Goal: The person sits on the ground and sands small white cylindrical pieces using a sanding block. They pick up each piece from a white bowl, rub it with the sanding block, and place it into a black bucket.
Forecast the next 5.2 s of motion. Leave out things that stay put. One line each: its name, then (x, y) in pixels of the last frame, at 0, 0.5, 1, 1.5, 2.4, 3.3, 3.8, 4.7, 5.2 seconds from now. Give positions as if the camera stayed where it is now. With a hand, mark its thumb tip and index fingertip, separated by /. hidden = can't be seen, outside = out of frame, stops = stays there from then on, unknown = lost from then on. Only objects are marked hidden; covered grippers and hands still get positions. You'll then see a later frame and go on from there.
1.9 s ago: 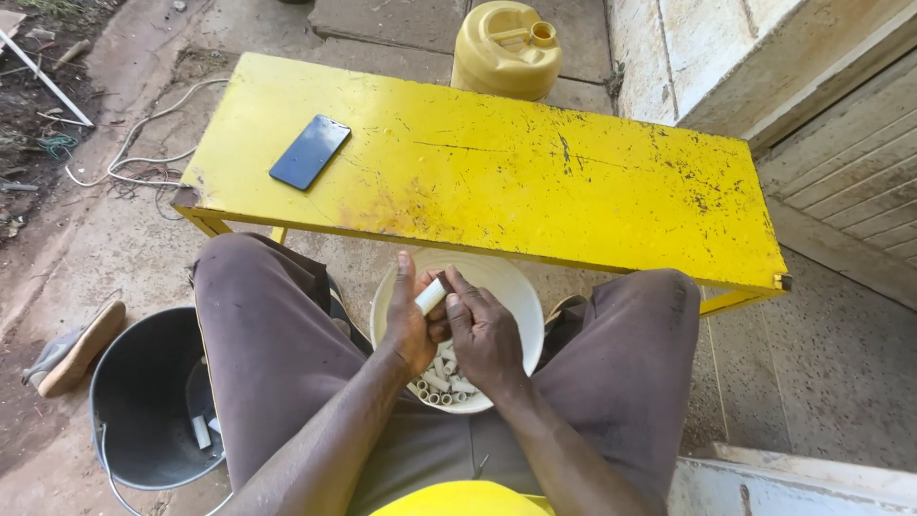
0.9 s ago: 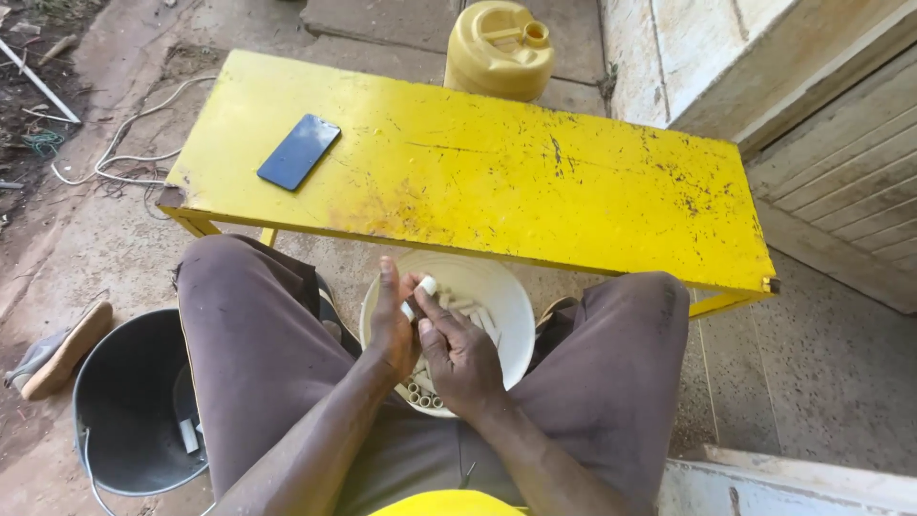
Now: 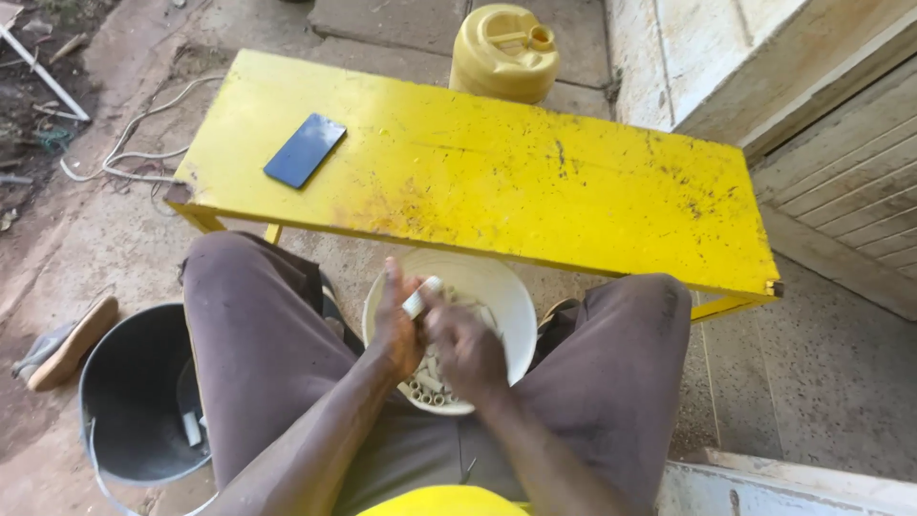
short white plastic pipe piece: (420, 298) (455, 293) (449, 291) (449, 308) (451, 297) (459, 306) (460, 299) (440, 294) (442, 285)
folded brown sandpaper: hidden (494, 285) (457, 278) (453, 289) (459, 287) (477, 288) (487, 288) (494, 299) (459, 310)
left hand: (376, 259)/(431, 280) (473, 297)/(473, 280) (460, 302)/(459, 286) (459, 315)/(458, 296) (471, 310)/(458, 303) (463, 315)/(459, 304) (461, 310)/(475, 303) (445, 269)/(465, 279) (478, 293)/(469, 294)
right hand: (422, 321)/(410, 290) (501, 288)/(491, 271) (469, 317)/(465, 289) (471, 310)/(464, 287) (474, 303)/(460, 279) (476, 300)/(465, 280) (507, 293)/(496, 275) (506, 296)/(498, 295) (476, 296)/(470, 304)

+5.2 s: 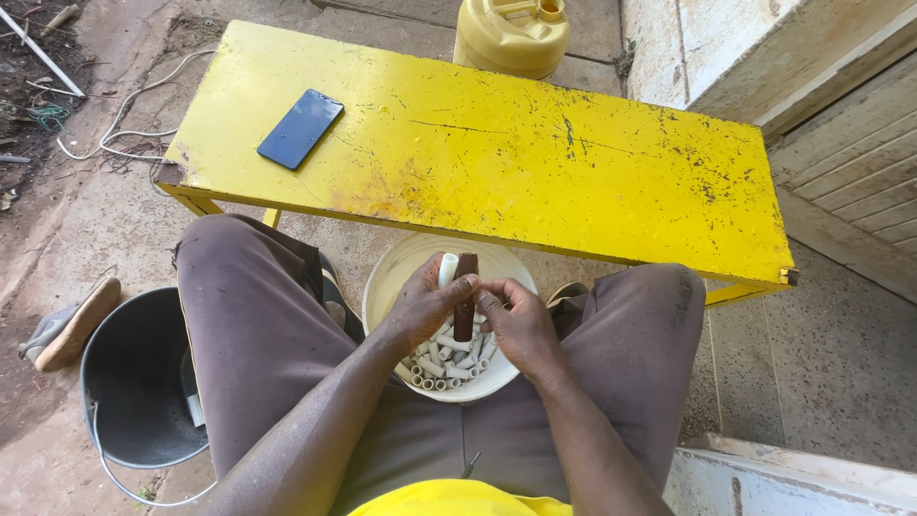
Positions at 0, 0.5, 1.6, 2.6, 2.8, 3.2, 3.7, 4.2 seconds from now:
short white plastic pipe piece: (447, 271) (435, 282) hidden (446, 320) (470, 293) (466, 261) (456, 254) (461, 250)
folded brown sandpaper: (464, 297) hidden hidden (423, 342) (445, 319) (458, 303) (476, 288) (488, 286)
left hand: (484, 279)/(475, 281) (449, 295)/(438, 293) (440, 321)/(433, 318) (448, 329)/(455, 320) (476, 314)/(493, 300) (474, 277)/(491, 243) (471, 265)/(482, 231) (471, 254)/(482, 239)
right hand: (482, 283)/(476, 290) (499, 251)/(498, 255) (489, 320)/(489, 323) (510, 268)/(503, 276) (513, 269)/(508, 275) (481, 287)/(478, 285) (489, 275)/(496, 282) (500, 270)/(504, 268)

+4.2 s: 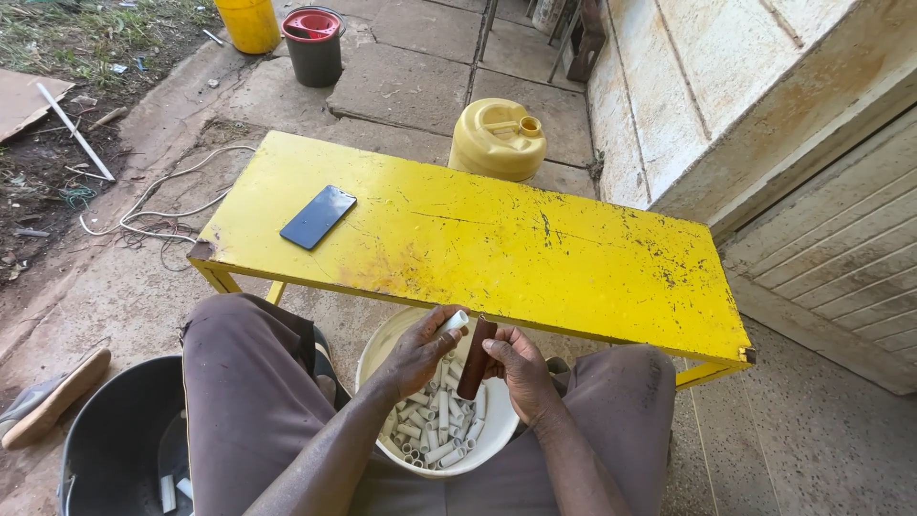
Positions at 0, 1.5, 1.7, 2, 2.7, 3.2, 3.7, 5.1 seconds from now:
short white plastic pipe piece: (453, 324) (465, 345) (461, 345) (463, 351) (449, 321) (474, 353) (447, 318) (460, 335)
folded brown sandpaper: (476, 358) (479, 328) (479, 332) (477, 333) (491, 358) (490, 328) (474, 351) (504, 362)
left hand: (461, 327)/(471, 315) (470, 346)/(477, 344) (468, 348)/(475, 342) (472, 355)/(472, 342) (449, 327)/(470, 320) (483, 364)/(490, 339) (453, 334)/(451, 307) (459, 346)/(477, 339)
right hand: (487, 343)/(491, 342) (484, 329)/(471, 334) (478, 333)/(469, 337) (478, 331)/(466, 335) (494, 332)/(479, 332) (494, 324)/(480, 324) (469, 354)/(461, 357) (508, 326)/(492, 339)

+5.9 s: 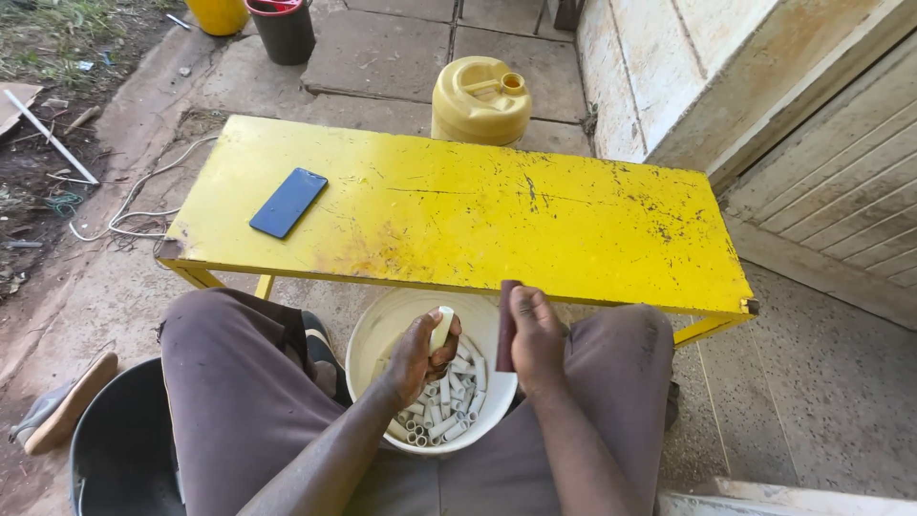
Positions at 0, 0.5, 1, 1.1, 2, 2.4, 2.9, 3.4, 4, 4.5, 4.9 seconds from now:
short white plastic pipe piece: (441, 327) (436, 328) (452, 319) (452, 310) (431, 323) (430, 322) (432, 321) (445, 315) (448, 312) (446, 324) (451, 323)
folded brown sandpaper: (507, 325) (492, 335) (490, 328) (489, 332) (471, 317) (484, 335) (485, 347) (473, 319) (473, 322) (483, 347) (473, 346)
left hand: (443, 321)/(460, 331) (434, 302)/(455, 342) (456, 312)/(457, 332) (453, 310)/(462, 324) (441, 330)/(432, 320) (428, 295)/(451, 313) (422, 305)/(461, 306) (445, 326)/(455, 298) (450, 318)/(457, 302) (461, 332)/(452, 307) (457, 323)/(467, 311)
right hand: (513, 294)/(500, 307) (497, 296)/(482, 309) (483, 316)/(486, 312) (492, 316)/(492, 307) (466, 321)/(472, 316) (480, 314)/(486, 310) (478, 320)/(479, 317) (469, 320)/(463, 306) (460, 328)/(459, 318) (482, 323)/(486, 302) (489, 321)/(485, 295)

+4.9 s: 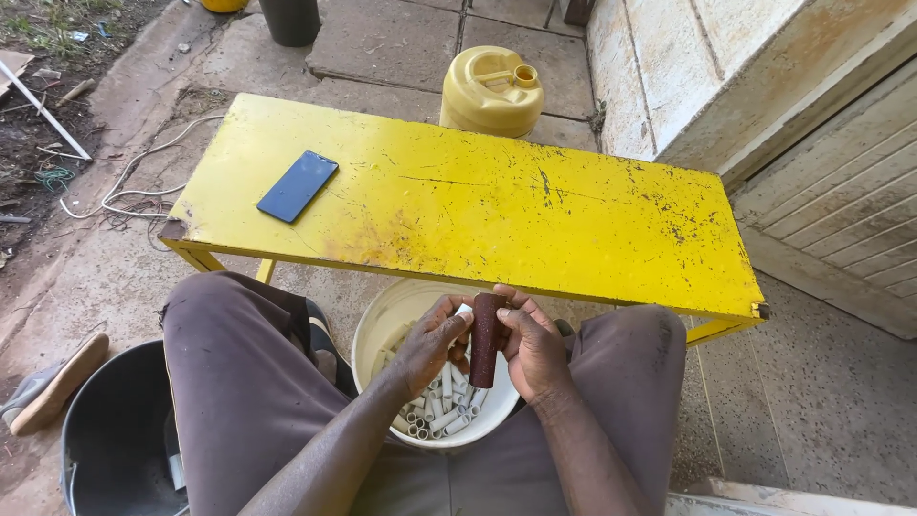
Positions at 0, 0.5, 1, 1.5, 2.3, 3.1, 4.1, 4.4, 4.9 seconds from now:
short white plastic pipe piece: (463, 315) (454, 312) (467, 311) (513, 321) (507, 310) (491, 263) (459, 251) (450, 216) (448, 236)
folded brown sandpaper: (484, 340) (467, 333) (460, 317) (453, 303) (468, 260) (447, 252) (443, 251) (439, 257) (438, 256)
left hand: (469, 316)/(479, 304) (486, 339)/(481, 293) (478, 347)/(478, 284) (457, 325)/(463, 306) (468, 259)/(469, 245) (443, 253)/(451, 244) (455, 288)/(439, 257) stops
right hand: (501, 314)/(498, 288) (490, 317)/(503, 287) (457, 320)/(481, 303) (526, 295)/(534, 299) (481, 310)/(493, 298) (492, 254)/(489, 259) (439, 254)/(456, 253) (432, 217)/(448, 220) (436, 237)/(447, 236)

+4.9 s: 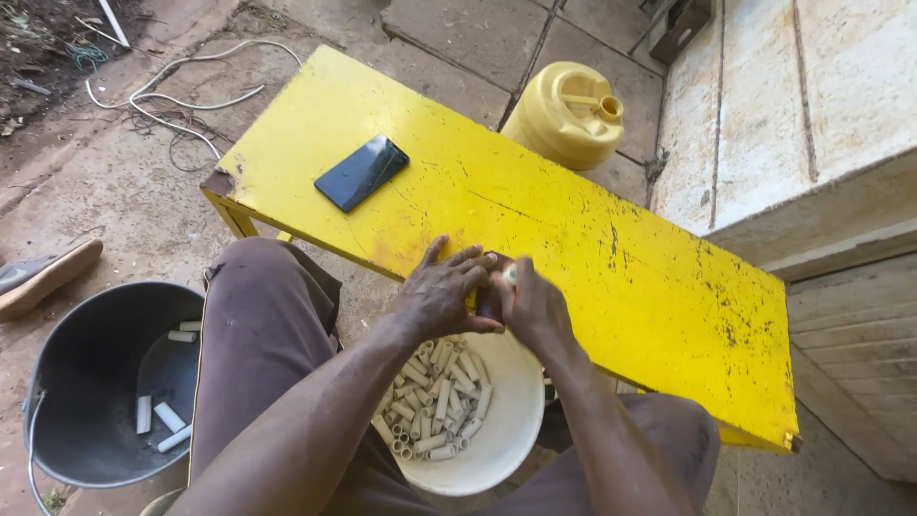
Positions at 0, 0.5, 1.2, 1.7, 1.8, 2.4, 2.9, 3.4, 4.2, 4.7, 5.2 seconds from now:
short white plastic pipe piece: (509, 275) (510, 292) (552, 298) (555, 289) (540, 288) (508, 292) (517, 303) (546, 283) (509, 292) (522, 262) (504, 275)
right hand: (496, 274)/(506, 274) (492, 290)/(508, 284) (553, 294)/(538, 304) (574, 277)/(547, 285) (552, 276)/(534, 284) (493, 288)/(504, 284) (506, 295)/(518, 302) (575, 268)/(545, 275) (498, 295)/(504, 291) (504, 273)/(516, 271) (491, 276)/(499, 270)

